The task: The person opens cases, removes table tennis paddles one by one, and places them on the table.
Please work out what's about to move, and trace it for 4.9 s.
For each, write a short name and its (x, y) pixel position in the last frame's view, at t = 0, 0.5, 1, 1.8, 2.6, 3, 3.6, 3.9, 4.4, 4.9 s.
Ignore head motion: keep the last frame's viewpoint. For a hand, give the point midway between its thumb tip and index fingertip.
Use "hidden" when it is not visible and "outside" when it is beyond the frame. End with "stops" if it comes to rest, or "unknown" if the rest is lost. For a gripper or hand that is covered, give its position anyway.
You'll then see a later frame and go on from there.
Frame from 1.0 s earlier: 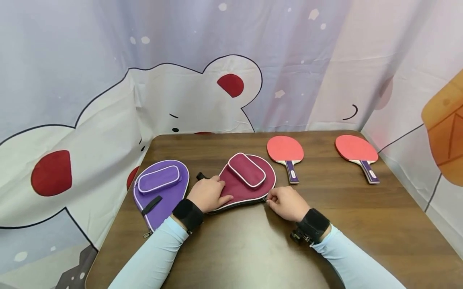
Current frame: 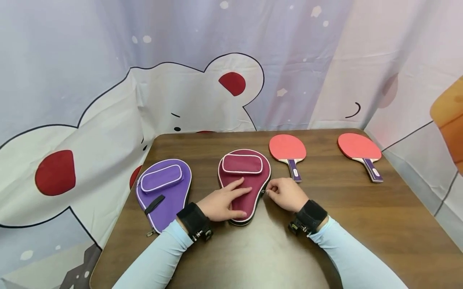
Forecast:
maroon paddle case: (244, 183) (242, 181) (241, 179) (242, 176) (240, 175) (243, 178) (246, 179) (243, 176) (237, 182) (234, 185)
left hand: (249, 201) (254, 206) (254, 206) (257, 201) (257, 199) (256, 204) (246, 206) (248, 211) (216, 175) (203, 172)
right hand: (269, 194) (269, 200) (271, 201) (272, 212) (264, 217) (268, 203) (270, 192) (258, 194) (237, 205) (228, 212)

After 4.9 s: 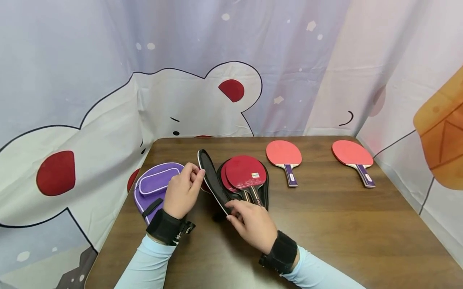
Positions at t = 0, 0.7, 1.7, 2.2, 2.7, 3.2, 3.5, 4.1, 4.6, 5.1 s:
dark red paddle with white sticker: (247, 174) (245, 173) (252, 170) (278, 157) (297, 156) (322, 162) (330, 166) (331, 170) (324, 163) (323, 159)
left hand: (202, 174) (198, 176) (198, 177) (200, 178) (202, 179) (201, 180) (201, 181) stops
right hand: (227, 214) (258, 197) (266, 197) (291, 184) (309, 183) (333, 189) (341, 194) (341, 194) (335, 188) (332, 182)

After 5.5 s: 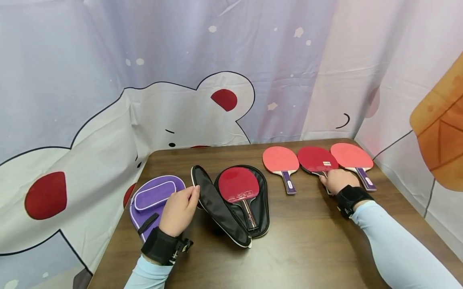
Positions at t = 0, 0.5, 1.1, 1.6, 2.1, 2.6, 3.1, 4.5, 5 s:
dark red paddle with black handle: (239, 189) (239, 189) (239, 189) (239, 189) (239, 189) (239, 189) (232, 187) (271, 196) (311, 214)
left hand: (196, 197) (197, 197) (196, 198) (195, 198) (198, 195) (201, 193) (205, 191) stops
right hand: (329, 184) (328, 182) (327, 182) (328, 181) (299, 177) (260, 207) (248, 216) (292, 229) (329, 253)

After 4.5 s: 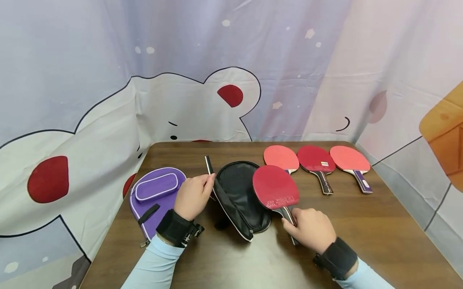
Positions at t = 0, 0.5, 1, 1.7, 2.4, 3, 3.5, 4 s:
maroon paddle case: (237, 197) (239, 198) (244, 198) (244, 199) (243, 195) (245, 193) (248, 191) (251, 193)
dark red paddle with black handle: (277, 192) (314, 211) (325, 218) (323, 218) (329, 217) stops
left hand: (211, 185) (212, 184) (217, 183) (219, 183) (223, 188) (223, 192) (224, 195) (224, 196)
right hand: (293, 225) (328, 250) (339, 254) (329, 249) (238, 210) (255, 199) (269, 194) (275, 197)

